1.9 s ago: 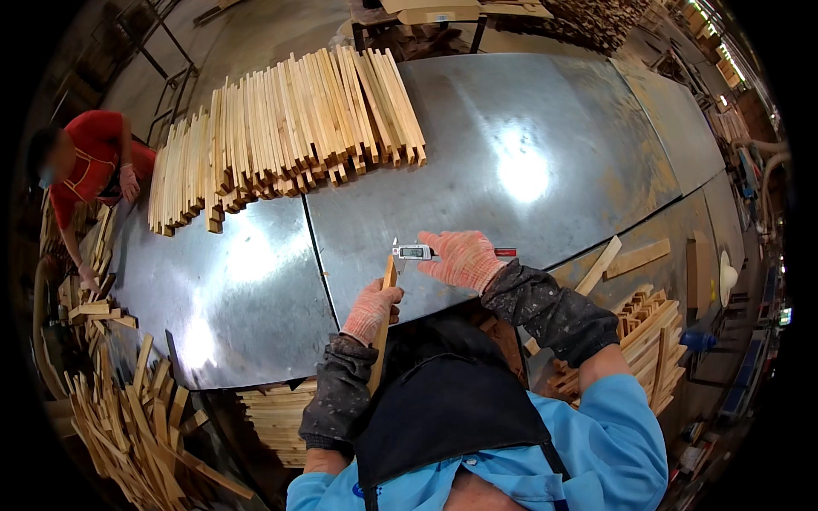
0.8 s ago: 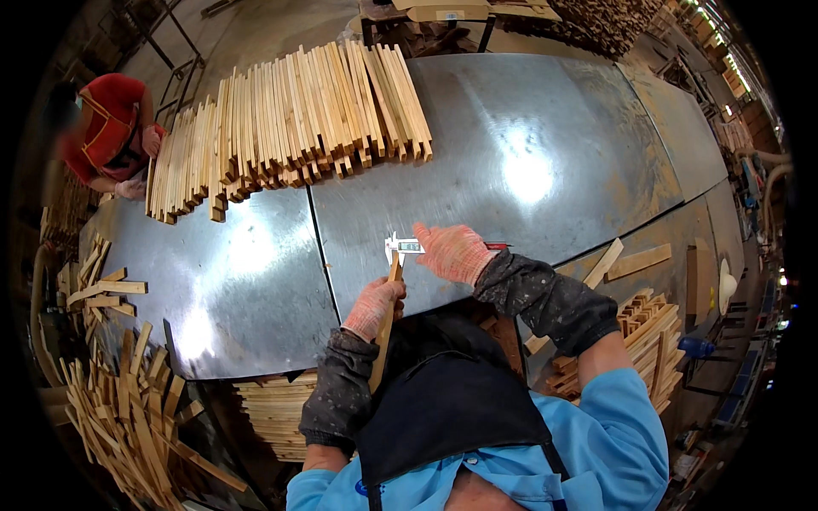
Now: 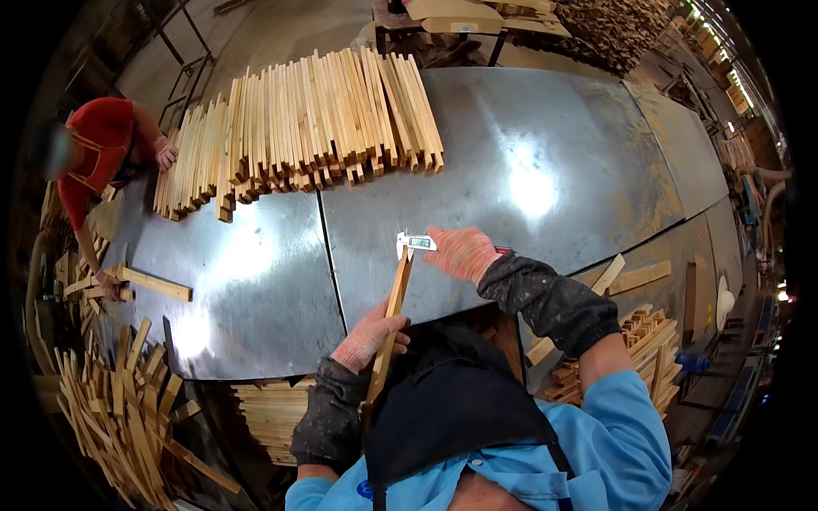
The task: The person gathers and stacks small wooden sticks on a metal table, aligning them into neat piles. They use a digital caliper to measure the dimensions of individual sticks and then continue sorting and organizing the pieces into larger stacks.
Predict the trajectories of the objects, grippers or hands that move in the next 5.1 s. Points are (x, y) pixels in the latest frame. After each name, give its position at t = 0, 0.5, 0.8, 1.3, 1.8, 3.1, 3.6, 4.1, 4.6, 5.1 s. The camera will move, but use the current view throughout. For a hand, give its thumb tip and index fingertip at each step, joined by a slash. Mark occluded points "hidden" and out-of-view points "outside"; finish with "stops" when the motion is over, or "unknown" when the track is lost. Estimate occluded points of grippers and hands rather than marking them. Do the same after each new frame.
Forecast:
digital caliper: (424, 243) (408, 192) (368, 172) (368, 166) (380, 168) (453, 208) (474, 238) (493, 228) (483, 215) (477, 218)
wooden stick: (389, 332) (371, 307) (352, 296) (356, 279) (359, 285) (382, 281) (398, 244) (418, 255) stops
left hand: (404, 319)/(403, 304) (382, 328)/(380, 319) (361, 321)/(361, 318) (360, 327)/(360, 327) (360, 327)/(355, 317) (380, 318)/(385, 320) (404, 272)/(400, 274) (406, 266)/(392, 258) (402, 143)/(386, 143) (388, 180)/(376, 184)
right hand: (428, 256)/(441, 242) (409, 206)/(420, 192) (373, 187)/(382, 170) (369, 182)/(382, 163) (383, 183)/(396, 164) (451, 222)/(465, 218) (472, 247)/(481, 251) (492, 238)/(498, 241) (481, 222)/(484, 222) (478, 224)/(478, 224)

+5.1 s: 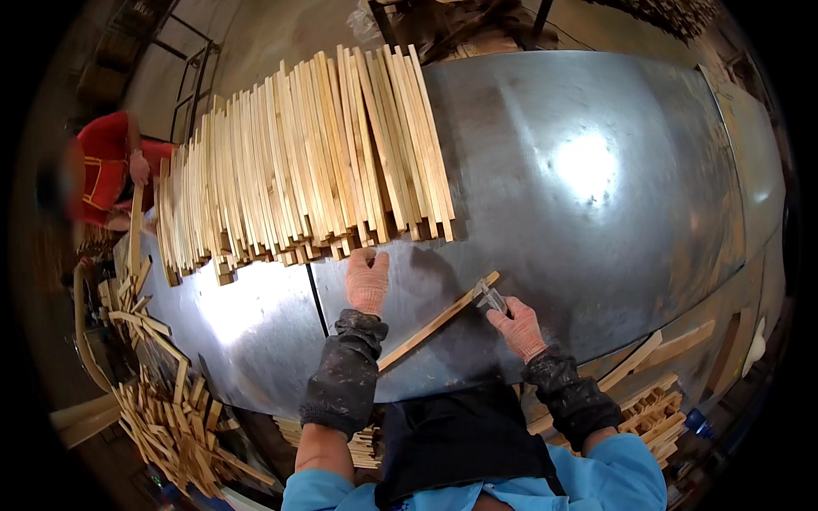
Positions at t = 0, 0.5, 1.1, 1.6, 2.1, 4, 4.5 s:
digital caliper: (493, 299) (489, 299) (492, 301) (470, 315) (387, 367) (416, 337) (424, 331)
wooden stick: hidden hidden (348, 151) (217, 276) (312, 430) (368, 423) (371, 422)
left hand: (384, 253)/(372, 253) (378, 238)/(365, 235) (371, 236)/(361, 241) (155, 327)/(151, 314) (284, 332)/(316, 332) (378, 392)/(397, 371) (383, 392)/(399, 367)
right hand: (491, 313)/(495, 304) (483, 311)/(489, 301) (487, 317)/(494, 306) (464, 333)/(474, 317) (386, 386)/(391, 354) (413, 356)/(441, 337) (424, 348)/(442, 319)

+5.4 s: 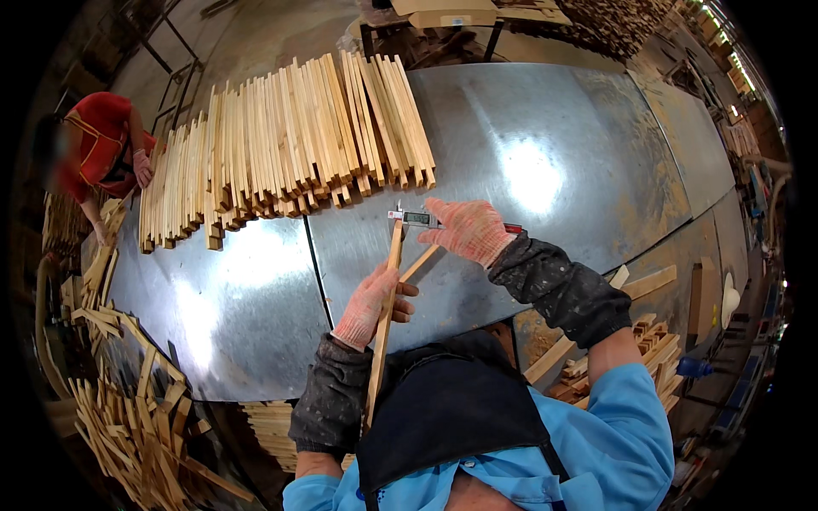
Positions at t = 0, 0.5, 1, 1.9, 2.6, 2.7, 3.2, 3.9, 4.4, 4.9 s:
digital caliper: (423, 220) (447, 207) (495, 201) (485, 268) (467, 266) (465, 265) (457, 268) (451, 269) stops
wooden stick: (383, 322) (398, 297) (401, 257) (418, 263) (392, 268) stops
left hand: (394, 270)/(402, 264) (413, 306)/(403, 285) (407, 275)/(397, 258) (414, 285)/(408, 270) (346, 217)/(328, 200) (321, 197)/(307, 173) (316, 191)/(306, 157) (310, 179)/(308, 161) (312, 181)/(309, 164) (303, 189)/(299, 174)
right hand: (423, 239)/(437, 207) (445, 221)/(461, 206) (491, 216)/(500, 220) (478, 280)/(488, 278) (463, 278)/(473, 278) (461, 277)/(470, 277) (453, 280)/(463, 276) (448, 281)/(457, 278) stops

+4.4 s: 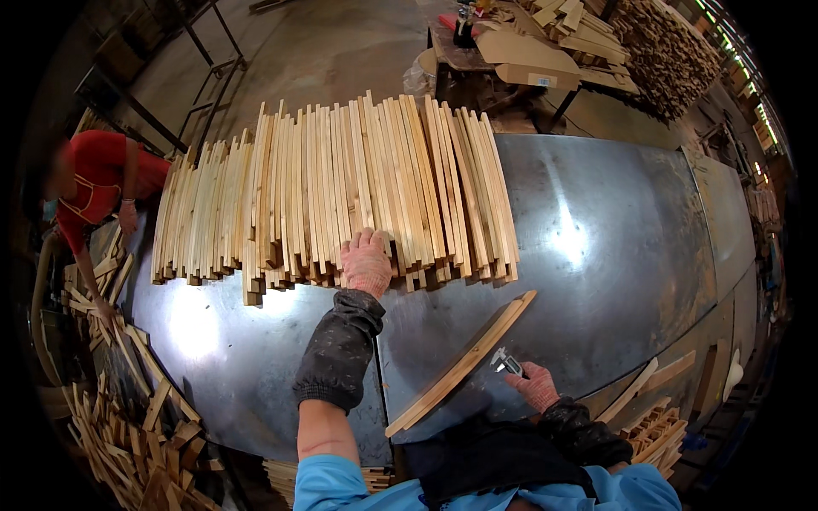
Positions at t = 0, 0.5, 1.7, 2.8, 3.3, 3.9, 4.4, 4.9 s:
digital caliper: (511, 365) (509, 364) (506, 364) (512, 371) (546, 355) (560, 317) stops
wooden stick: hidden (351, 185) (350, 176) (426, 294) (453, 360) (481, 419) (493, 414) (493, 415)
left hand: (382, 254)/(380, 232) (370, 261)/(366, 242) (364, 248)/(364, 225) (451, 323)/(461, 311) (450, 335)/(456, 364) (472, 394)/(480, 422) (478, 398)/(485, 426) (477, 398)/(489, 428)
right hand: (509, 378)/(514, 372) (506, 377)/(513, 373) (500, 377)/(507, 371) (505, 383)/(506, 377) (539, 372)/(541, 364) (556, 330)/(565, 317) (556, 334)/(570, 317) (547, 335)/(565, 323)

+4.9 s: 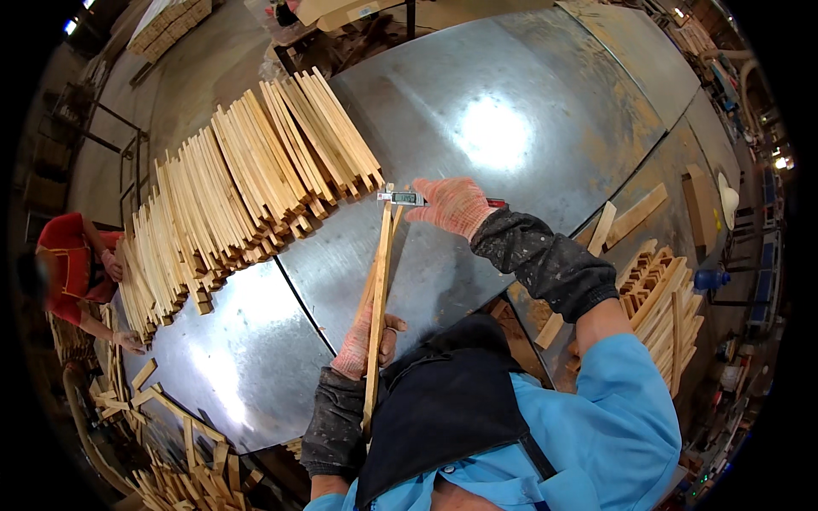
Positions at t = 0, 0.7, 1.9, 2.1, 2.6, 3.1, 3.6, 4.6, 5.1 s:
digital caliper: (412, 198) (404, 184) (415, 201) (417, 202) (418, 203) (485, 218) (591, 248) (586, 256) (586, 256)
wooden stick: (379, 269) (379, 269) (379, 269) (379, 269) (379, 269) (379, 269) (379, 269) (386, 223) (322, 153)
wooden stick: (372, 278) (372, 278) (372, 278) (372, 278) (372, 278) (372, 278) (372, 278) (382, 226) (320, 159)
wooden stick: (378, 310) (369, 313) (383, 309) (381, 311) (379, 311) (377, 288) (352, 270) (379, 231) (326, 163)
left hand: (367, 302)/(402, 330) (374, 321)/(382, 310) (388, 325)/(370, 293) (392, 325)/(373, 294) (391, 324)/(379, 300) (374, 326)/(366, 304) (364, 305)/(341, 291) (394, 282)/(376, 274) (375, 209)/(348, 204)
right hand: (410, 215)/(430, 198) (408, 199)/(416, 175) (416, 219)/(426, 197) (416, 219)/(428, 197) (416, 221)/(433, 204) (435, 234)/(446, 223) (576, 253)/(578, 265) (444, 284)/(446, 264) (381, 252)/(387, 220)

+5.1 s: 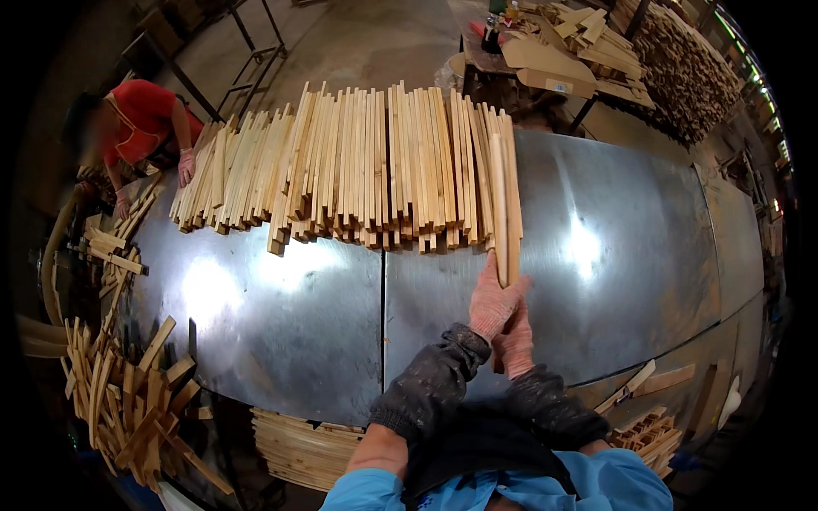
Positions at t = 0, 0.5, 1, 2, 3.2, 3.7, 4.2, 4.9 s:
bunch of wooden sticks: (446, 164) (453, 165) (445, 169) (433, 169) (430, 163) (429, 174) (426, 236) (433, 257)
left hand: (521, 278)/(492, 255) (378, 241)/(353, 236) (381, 235)/(351, 231) (393, 239)/(359, 228) (392, 241)/(365, 226) (390, 237)/(357, 227) (385, 321)/(374, 318) (401, 280)/(396, 265)
right hand: (496, 312)/(512, 287) (503, 214)/(509, 192) (483, 205)/(506, 195) (475, 198)/(483, 203) (482, 193)/(499, 196) (467, 194)/(483, 204) (485, 287)/(498, 279) (483, 292)/(485, 293)

